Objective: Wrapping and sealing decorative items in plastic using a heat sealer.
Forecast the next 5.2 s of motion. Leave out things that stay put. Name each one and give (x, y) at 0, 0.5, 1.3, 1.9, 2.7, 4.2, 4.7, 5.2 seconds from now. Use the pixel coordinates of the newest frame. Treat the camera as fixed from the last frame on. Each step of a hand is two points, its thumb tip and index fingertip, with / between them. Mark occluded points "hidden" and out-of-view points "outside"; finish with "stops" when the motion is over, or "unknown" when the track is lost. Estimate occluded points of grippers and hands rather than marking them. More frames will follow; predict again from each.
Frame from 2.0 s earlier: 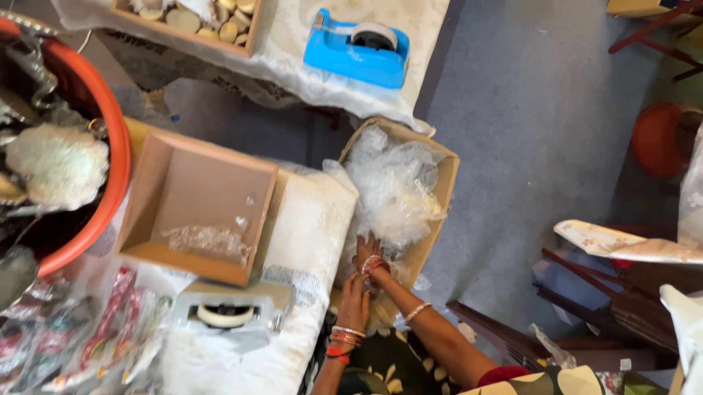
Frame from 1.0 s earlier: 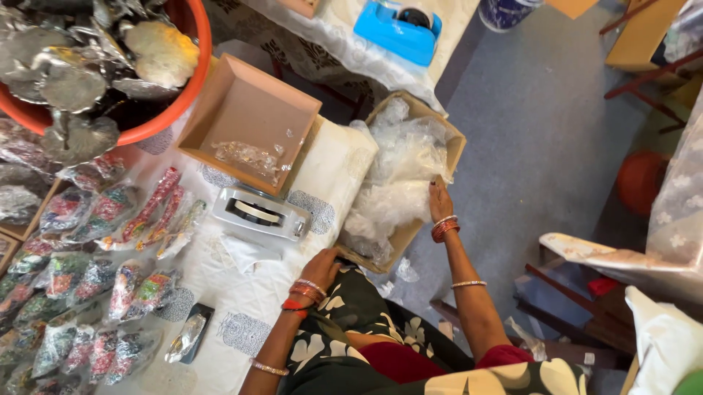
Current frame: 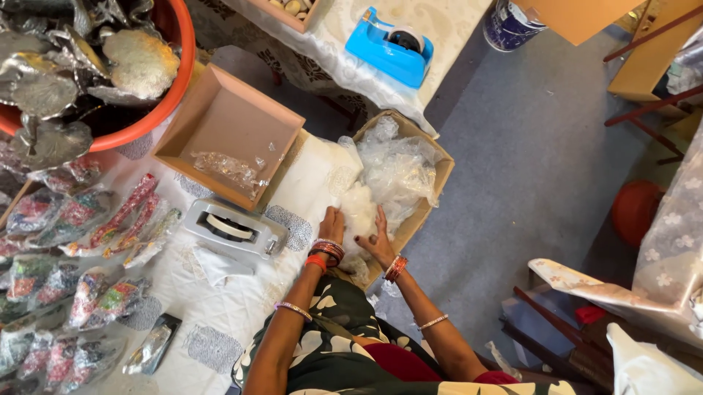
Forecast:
bunch of crumpled plastic wraps: (379, 195) (367, 202) (383, 191) (382, 192) (385, 188) (358, 197) (354, 188) (353, 187)
left hand: (342, 211)/(339, 213) (327, 192)/(322, 193) (241, 146)/(251, 141) (300, 189)/(304, 184) (361, 244)/(360, 223) (306, 166)/(306, 171) (321, 179)/(320, 177) (323, 186)/(327, 188)
right hand: (354, 238)/(378, 204) (374, 218)/(375, 212) (415, 213)/(413, 214) (414, 202)/(416, 202) (431, 186)/(417, 176) (411, 202)/(423, 196) (353, 199)/(364, 184) (381, 194)/(376, 187)

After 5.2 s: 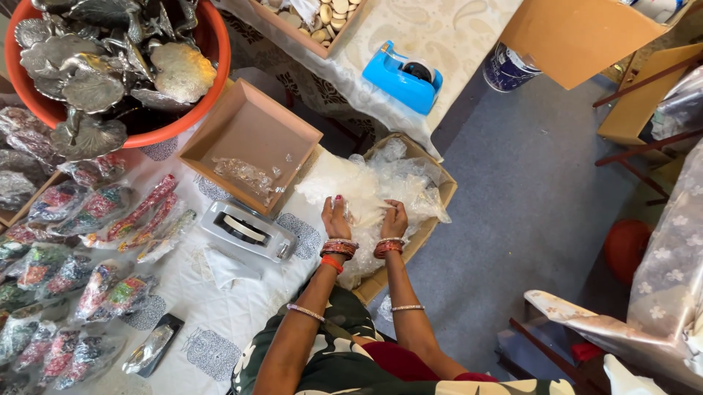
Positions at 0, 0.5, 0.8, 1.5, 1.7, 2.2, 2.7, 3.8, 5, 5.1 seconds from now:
clear plastic wrapping sheet: hidden hidden hidden hidden hidden hidden (350, 182) (225, 227) (120, 372) (129, 377)
bunch of crumpled plastic wraps: (368, 197) (366, 205) (372, 200) (376, 205) (376, 203) (375, 214) (378, 210) (400, 245) stops
left hand: (338, 197)/(341, 199) (355, 198)/(359, 197) (358, 214)/(362, 216) (363, 256)/(374, 251) (358, 241)/(364, 236) (366, 211)/(358, 179) (341, 157)/(338, 155) (171, 243)/(188, 237) outside/(37, 380) outside/(29, 373)
right hand: (393, 208)/(388, 201) (383, 213)/(382, 187) (400, 191)/(402, 182) (401, 201)/(399, 169) (386, 211)/(366, 191) (392, 188)/(390, 196) (362, 220)/(370, 193) (261, 214)/(266, 215) (138, 353)/(141, 331) (134, 359)/(137, 336)

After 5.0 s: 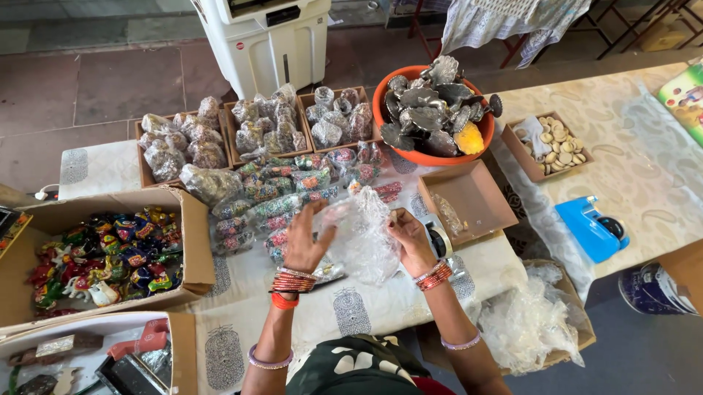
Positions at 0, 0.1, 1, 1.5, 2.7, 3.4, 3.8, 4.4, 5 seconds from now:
clear plastic wrapping sheet: (364, 234) (366, 240) (376, 273) (369, 252) (343, 251) (352, 253) (357, 239) (331, 255) (322, 252)
left hand: (333, 227)/(325, 205) (355, 242)/(334, 197) (356, 239)/(363, 229) (338, 219)/(340, 220) (309, 231)/(314, 229) (313, 236)/(313, 241) (313, 229)/(313, 228) (289, 250)/(286, 247) (286, 258)/(285, 255)
right hand: (388, 229)/(392, 221) (384, 230)/(389, 222) (391, 239)/(392, 233) (398, 237)/(395, 235) (394, 251)/(386, 234) (390, 240)/(389, 224) (397, 210)/(399, 209) (372, 238)/(370, 235) (359, 240)/(358, 244)

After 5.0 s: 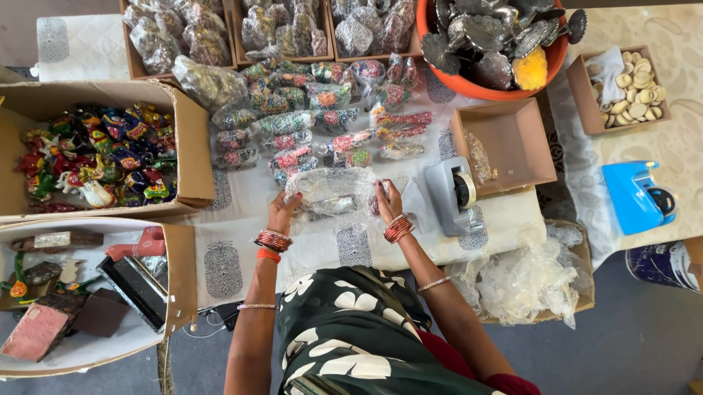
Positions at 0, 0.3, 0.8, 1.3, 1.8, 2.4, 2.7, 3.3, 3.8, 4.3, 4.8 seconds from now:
silver figurine on black base: (332, 206) (332, 206) (332, 206) (336, 209) (336, 209) (342, 219) (349, 220) (348, 218) (360, 215) (365, 221) (367, 220)
clear plastic wrapping sheet: (335, 191) (333, 206) (333, 208) (336, 210) (336, 209) (342, 212) (349, 212) (350, 215) (359, 214) (368, 226) (368, 223)
left hand: (296, 194)/(295, 190) (285, 199)/(290, 207) (290, 202)/(284, 209) (331, 218)/(325, 192) (324, 224)/(321, 200) (327, 233)/(318, 205) (330, 216)/(323, 208) (326, 237)/(317, 209) (330, 215)/(331, 217) (349, 224)/(351, 224) (349, 258)/(341, 256)
right hand: (377, 183)/(375, 186) (378, 179)/(374, 182) (374, 184)/(382, 184) (343, 219)/(345, 193) (352, 217)/(346, 194) (362, 234)/(362, 220) (374, 210)/(367, 219) (363, 231)/(366, 210) (369, 236)/(369, 231) (387, 245)/(378, 242) (420, 216)/(394, 207)

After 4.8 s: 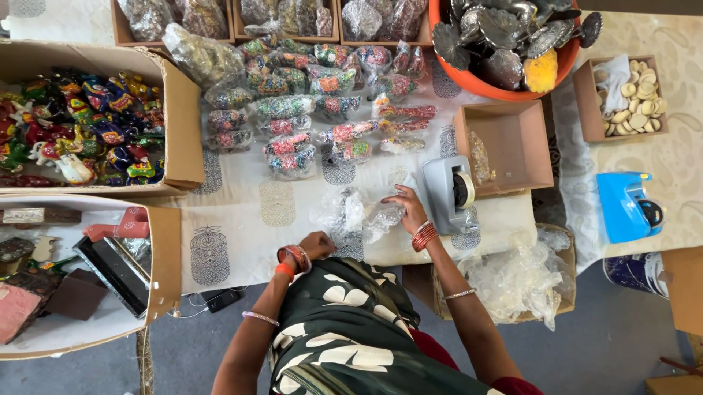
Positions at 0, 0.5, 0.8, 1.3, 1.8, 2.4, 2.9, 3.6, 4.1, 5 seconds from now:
silver figurine on black base: (351, 211) (351, 211) (351, 211) (351, 211) (351, 211) (356, 224) (356, 219) (356, 219) (358, 214) (355, 220)
left hand: (335, 249)/(326, 246) (333, 195)/(324, 188) (347, 198)/(334, 195) (339, 197)/(325, 196) (350, 232)/(345, 217) (334, 251)/(346, 243) (330, 245)/(338, 232) (332, 192)/(329, 190) (340, 192)/(335, 187) (341, 212)/(342, 213)
right hand: (410, 211)/(385, 200) (394, 218)/(399, 208) (380, 210)/(385, 200) (380, 209)/(395, 208) (380, 226)/(390, 207) (363, 254)/(370, 229) (382, 247)/(378, 222) (397, 205)/(390, 200) (366, 202)/(359, 188) (359, 226)/(365, 207)

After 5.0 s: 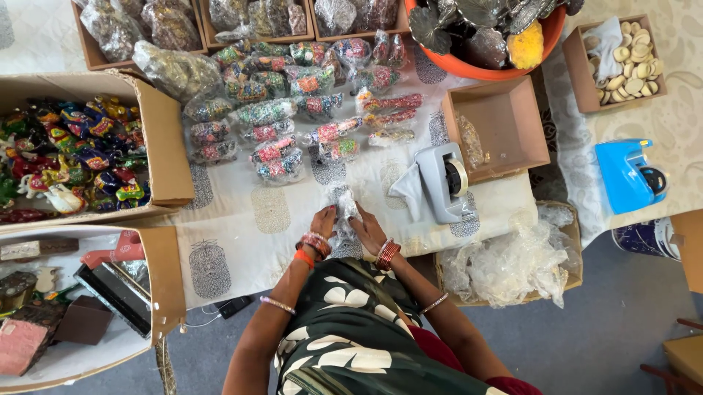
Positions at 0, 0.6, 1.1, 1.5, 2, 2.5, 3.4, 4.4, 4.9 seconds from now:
silver figurine on black base: (346, 214) (375, 213) (376, 217) (331, 228) (335, 247) (329, 251) (330, 255) (343, 286) (341, 316)
clear plastic wrapping sheet: (346, 214) (380, 212) (381, 215) (335, 235) (342, 251) (332, 259) (332, 261) (340, 290) (337, 318)
left hand: (332, 207)/(334, 207) (357, 218)/(354, 199) (356, 208)/(358, 195) (304, 205)/(333, 200) (307, 215)/(343, 216) (303, 216)/(328, 216) (308, 215)/(346, 214) (341, 262)/(355, 246) (332, 282)/(361, 295)
right hand: (350, 220)/(356, 200) (399, 212)/(383, 204) (398, 228)/(385, 222) (374, 263)/(374, 220) (371, 237)/(369, 225) (371, 225)/(366, 222) (344, 229)/(362, 200) (369, 275)/(369, 264) (392, 277)/(384, 269)

